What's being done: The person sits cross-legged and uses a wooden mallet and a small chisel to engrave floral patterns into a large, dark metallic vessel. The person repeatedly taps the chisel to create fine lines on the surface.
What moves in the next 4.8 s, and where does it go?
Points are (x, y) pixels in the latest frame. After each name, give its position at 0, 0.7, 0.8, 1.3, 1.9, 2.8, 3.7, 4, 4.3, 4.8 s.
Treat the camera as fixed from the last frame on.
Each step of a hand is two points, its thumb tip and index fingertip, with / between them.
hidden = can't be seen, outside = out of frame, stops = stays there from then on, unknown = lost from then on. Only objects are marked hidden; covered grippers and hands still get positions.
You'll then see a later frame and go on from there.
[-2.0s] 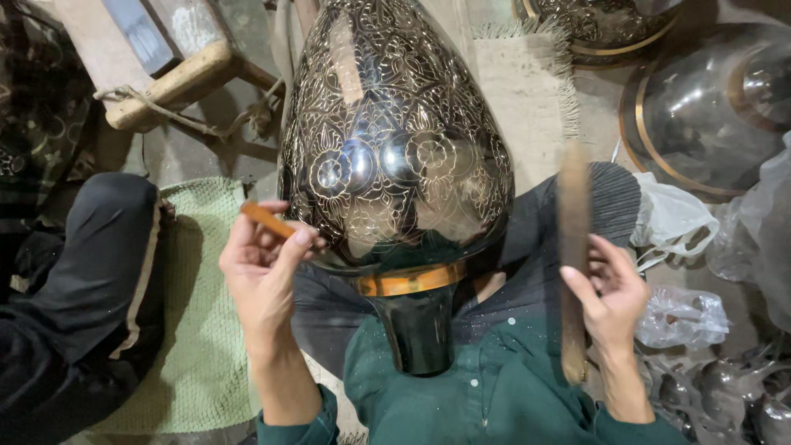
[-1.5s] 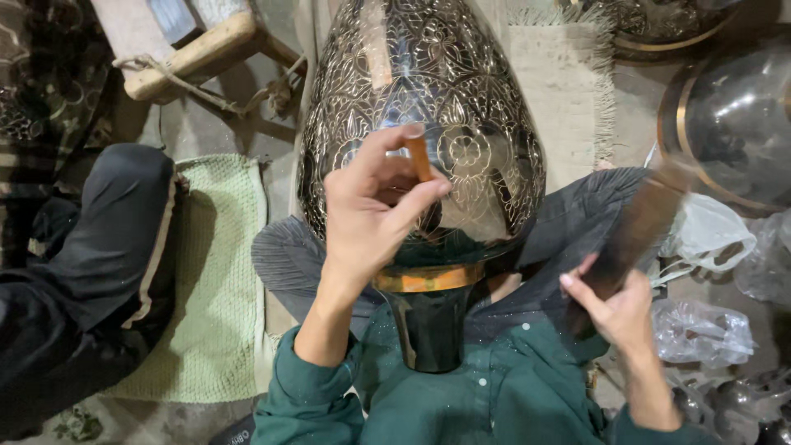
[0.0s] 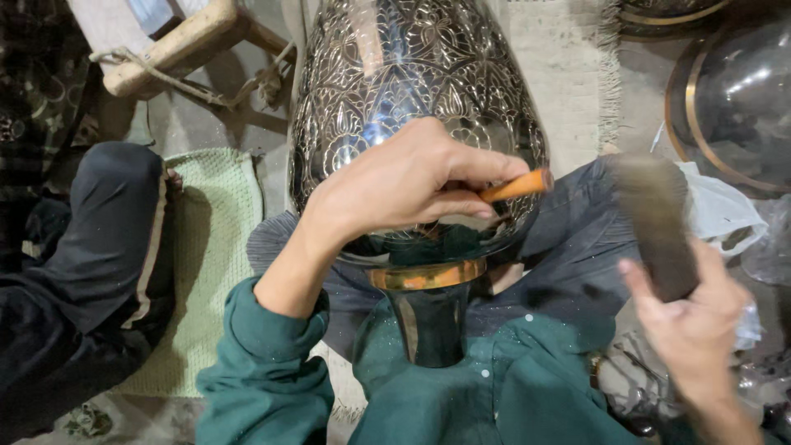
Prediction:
small orange-handled chisel: (504, 192) (512, 174) (510, 187) (503, 169) (432, 161) (452, 146) (503, 179) (516, 211) (507, 198) (465, 164)
flat wooden mallet stick: (659, 235) (595, 235) (678, 245) (627, 187) (627, 58) (653, 72) (624, 226) (680, 238) (625, 207) (637, 136)
left hand: (497, 217)/(531, 167) (497, 208)/(534, 163) (497, 217)/(536, 176) (497, 200)/(518, 156) (446, 178)/(426, 135) (456, 167)/(446, 100) (492, 208)/(529, 156) (497, 228)/(545, 195) (497, 220)/(538, 178) (465, 190)/(469, 134)
right hand: (633, 267)/(664, 249) (597, 270)/(623, 244) (606, 263)/(640, 249) (647, 234)/(684, 196) (693, 178)/(669, 106) (680, 147)/(672, 111) (612, 260)/(637, 239) (627, 260)/(658, 248) (640, 247)/(671, 229) (684, 188)/(679, 154)

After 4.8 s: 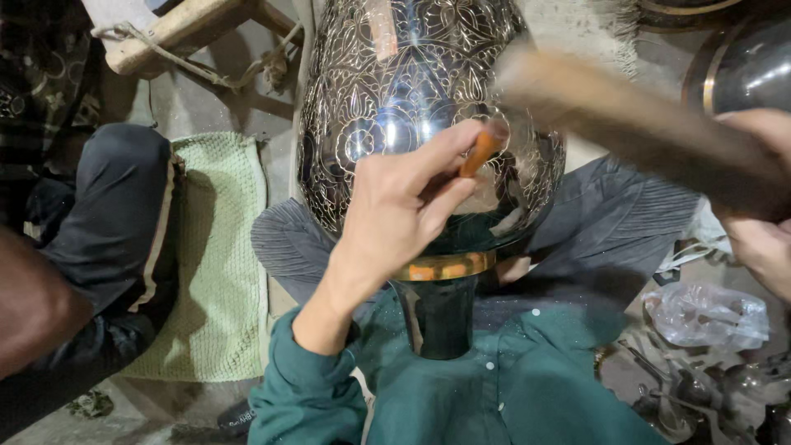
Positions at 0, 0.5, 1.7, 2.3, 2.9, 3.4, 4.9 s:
small orange-handled chisel: (478, 156) (508, 183) hidden (467, 169) (505, 196) (523, 235) (486, 208)
flat wooden mallet stick: (649, 133) (728, 191) (562, 179) (609, 183) (636, 217) (621, 284) (676, 203)
left hand: (476, 183)/(485, 125) (497, 207)/(528, 161) (430, 214)/(414, 212) (466, 193)/(471, 132) (491, 219)/(532, 172) (496, 248)/(559, 226) (486, 232)/(510, 187)
right hand: (693, 188)/(690, 153) (676, 241)/(708, 188) (725, 219)/(727, 165) (682, 243)/(666, 176) (663, 263)/(699, 240) (609, 309)/(645, 303) (715, 266)/(722, 247)

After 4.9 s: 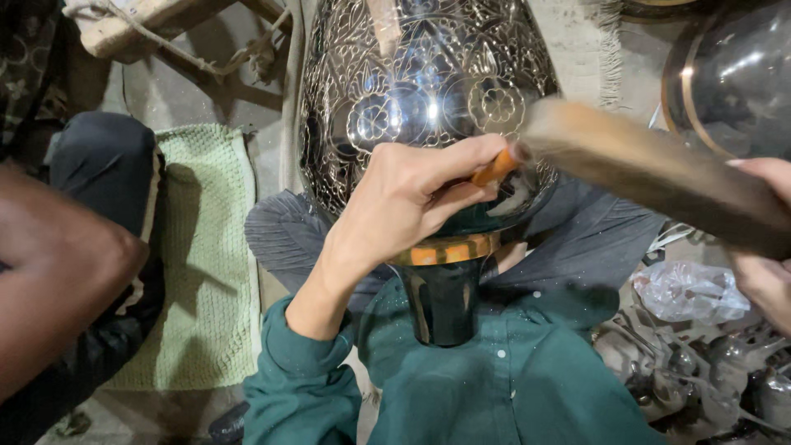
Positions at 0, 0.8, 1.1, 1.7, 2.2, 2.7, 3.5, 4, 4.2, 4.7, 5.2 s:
small orange-handled chisel: (492, 169) (468, 133) (450, 135) (515, 142) (471, 137) (476, 135) hidden hidden hidden hidden hidden
flat wooden mallet stick: (661, 176) (619, 162) (612, 131) (654, 170) (647, 151) (720, 98) (568, 177) (538, 227) (569, 169) (529, 133) (554, 166)
left hand: (491, 195)/(517, 144) (475, 154)/(467, 100) (467, 153)/(451, 103) (501, 168)/(525, 118) (475, 156)/(487, 108) (471, 160)/(486, 106) (436, 188)/(422, 179) (437, 201)/(436, 183) (444, 178)/(421, 168) (442, 171)/(421, 162) (433, 168)/(414, 160)
right hand: (700, 233)/(706, 215) (667, 219)/(665, 167) (681, 180)/(678, 132) (685, 211)/(692, 203) (686, 212)/(674, 168) (679, 183)/(678, 135) (691, 177)/(687, 127) (696, 174)/(691, 127) (697, 168)/(690, 122) (696, 163)/(684, 115) (702, 167)/(684, 118)

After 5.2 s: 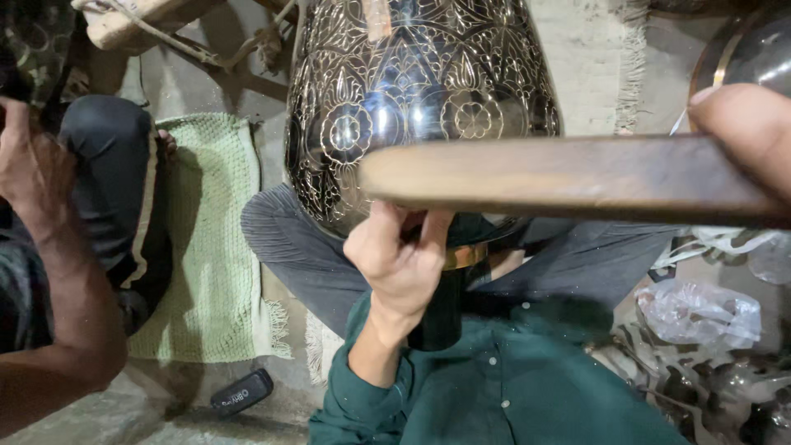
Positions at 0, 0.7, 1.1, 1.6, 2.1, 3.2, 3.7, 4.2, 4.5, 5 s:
small orange-handled chisel: hidden (477, 184) (449, 186) (396, 224) hidden (512, 200) (501, 176) (481, 184) (500, 195) (503, 204)
flat wooden mallet stick: (569, 179) (734, 147) (631, 151) (578, 160) (523, 230) (623, 248) (711, 219) (606, 203) (695, 218) (633, 222)
left hand: (435, 192)/(414, 185) (469, 210)/(490, 161) (444, 203)/(438, 178) (428, 209)/(389, 209) (415, 241)/(417, 213) (502, 224)/(544, 184) (494, 206)/(521, 155) (480, 214)/(508, 161) (483, 220)/(521, 175) (482, 213)/(519, 175)
right hand: (730, 192)/(714, 137) (691, 185)/(684, 141) (704, 167)/(704, 128) (705, 164)/(714, 129) (697, 182)/(713, 150) (633, 283)/(665, 250) (670, 247)/(690, 214) (656, 268)/(662, 214) (668, 252)/(694, 233) (676, 269)/(695, 233)

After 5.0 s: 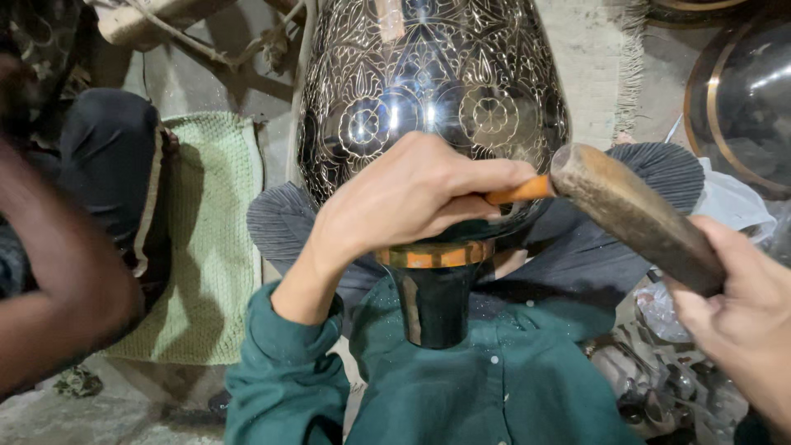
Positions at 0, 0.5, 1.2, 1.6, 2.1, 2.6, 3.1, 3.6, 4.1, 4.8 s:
small orange-handled chisel: (515, 193) (462, 125) (443, 140) (438, 148) (433, 159) (519, 134) (529, 153) (534, 152) (473, 108) (471, 111)
flat wooden mallet stick: (640, 220) (615, 159) (593, 83) (560, 134) (576, 111) (733, 72) (648, 211) (753, 210) (632, 143) (714, 24)
left hand: (493, 203)/(532, 164) (477, 151)/(461, 85) (458, 154)/(435, 101) (436, 173)/(401, 157) (451, 157)/(424, 128) (508, 171)/(534, 111) (517, 191)/(560, 141) (515, 187)/(549, 139) (485, 143)/(486, 66) (474, 142)/(471, 84)
right hand: (683, 267)/(702, 232) (671, 221)/(665, 157) (693, 148)/(670, 95) (699, 138)/(685, 84) (682, 139)/(679, 88) (684, 204)/(702, 153) (645, 270)/(675, 219) (673, 245)/(719, 218) (677, 204)/(683, 141) (689, 153)/(692, 93)

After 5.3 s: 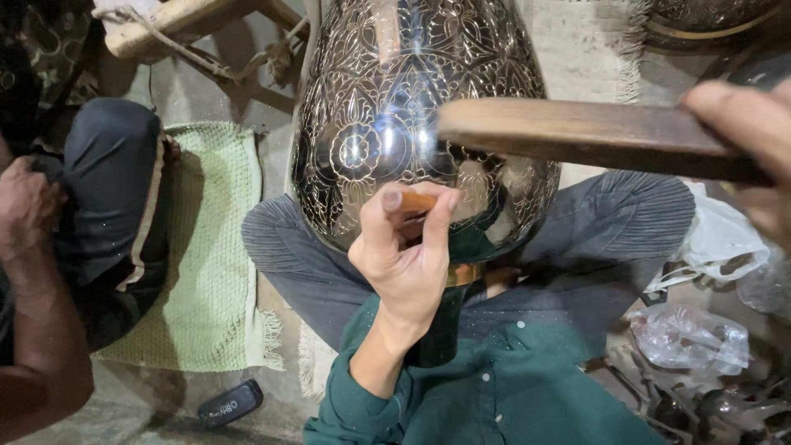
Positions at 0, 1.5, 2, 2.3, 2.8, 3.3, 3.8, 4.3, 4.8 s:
large dark engraved metal vessel: (424, 148) (424, 148) (424, 148) (424, 148) (437, 145) (434, 143) (441, 150) stops
small orange-handled chisel: (418, 201) (451, 171) (357, 147) (316, 136) (265, 123) (288, 126) (240, 156) (455, 157) (458, 150)
flat wooden mallet stick: (606, 136) (593, 141) (572, 179) (579, 191) (588, 169) (620, 139) (634, 226) (608, 183) (632, 124)
left hand: (450, 197)/(404, 180) (462, 186)/(456, 163) (450, 203)/(435, 199) (434, 204)/(420, 203) (278, 126)/(279, 124) (302, 137)/(315, 132) (267, 157)/(263, 148) (463, 181)/(454, 124) (471, 177)/(462, 117)
right hand: (675, 178)/(675, 117) (664, 168)/(667, 106) (670, 176)/(670, 116) (673, 194)/(670, 128) (571, 183)/(565, 178) (559, 181)/(571, 176) (584, 253)/(592, 247) (591, 238)/(622, 194) (667, 190)/(674, 113)

